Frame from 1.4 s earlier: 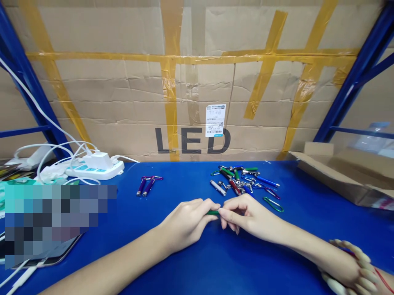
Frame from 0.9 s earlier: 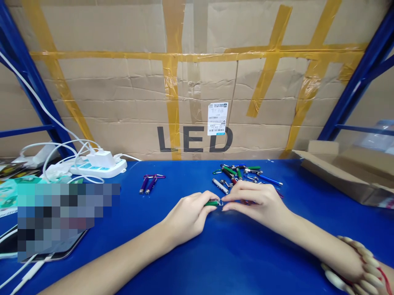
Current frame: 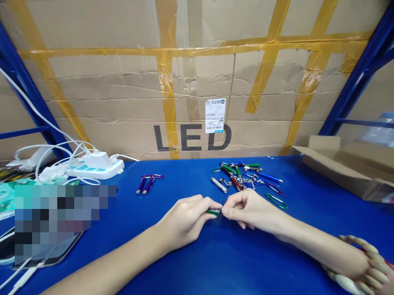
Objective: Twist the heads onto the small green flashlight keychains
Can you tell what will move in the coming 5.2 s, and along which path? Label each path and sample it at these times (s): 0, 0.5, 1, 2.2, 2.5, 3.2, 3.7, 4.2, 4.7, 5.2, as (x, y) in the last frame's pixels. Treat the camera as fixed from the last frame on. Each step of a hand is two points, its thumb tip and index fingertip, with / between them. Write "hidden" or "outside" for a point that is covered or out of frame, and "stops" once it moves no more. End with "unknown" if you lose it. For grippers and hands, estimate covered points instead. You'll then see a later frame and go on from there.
small green flashlight keychain: (214, 211) (210, 200) (214, 205) (213, 213) (215, 208) (214, 205) (212, 203) (213, 204) (213, 205) (215, 211)
left hand: (213, 212)/(220, 213) (210, 202)/(219, 200) (212, 206)/(222, 205) (215, 215)/(224, 214) (213, 209)/(221, 207) (212, 208)/(219, 207) (210, 206)/(217, 206) (211, 207)/(218, 206) (212, 207)/(218, 207) (212, 212)/(221, 211)
right hand: (215, 212)/(225, 219) (223, 209)/(220, 201) (224, 208)/(222, 205) (215, 214)/(223, 217) (214, 212)/(225, 216) (217, 209)/(221, 203) (218, 205)/(219, 199) (218, 206)/(219, 200) (218, 207)/(220, 201) (220, 213)/(223, 212)

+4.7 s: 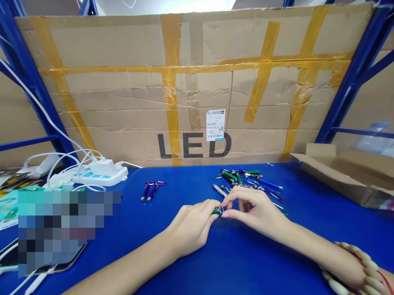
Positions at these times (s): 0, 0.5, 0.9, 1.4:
left hand: (215, 214)/(221, 213) (216, 218)/(224, 218) (216, 219)/(220, 221) (217, 219)/(223, 217)
right hand: (221, 213)/(223, 208) (223, 218)/(226, 218) (220, 219)/(225, 220) (219, 218)/(227, 222)

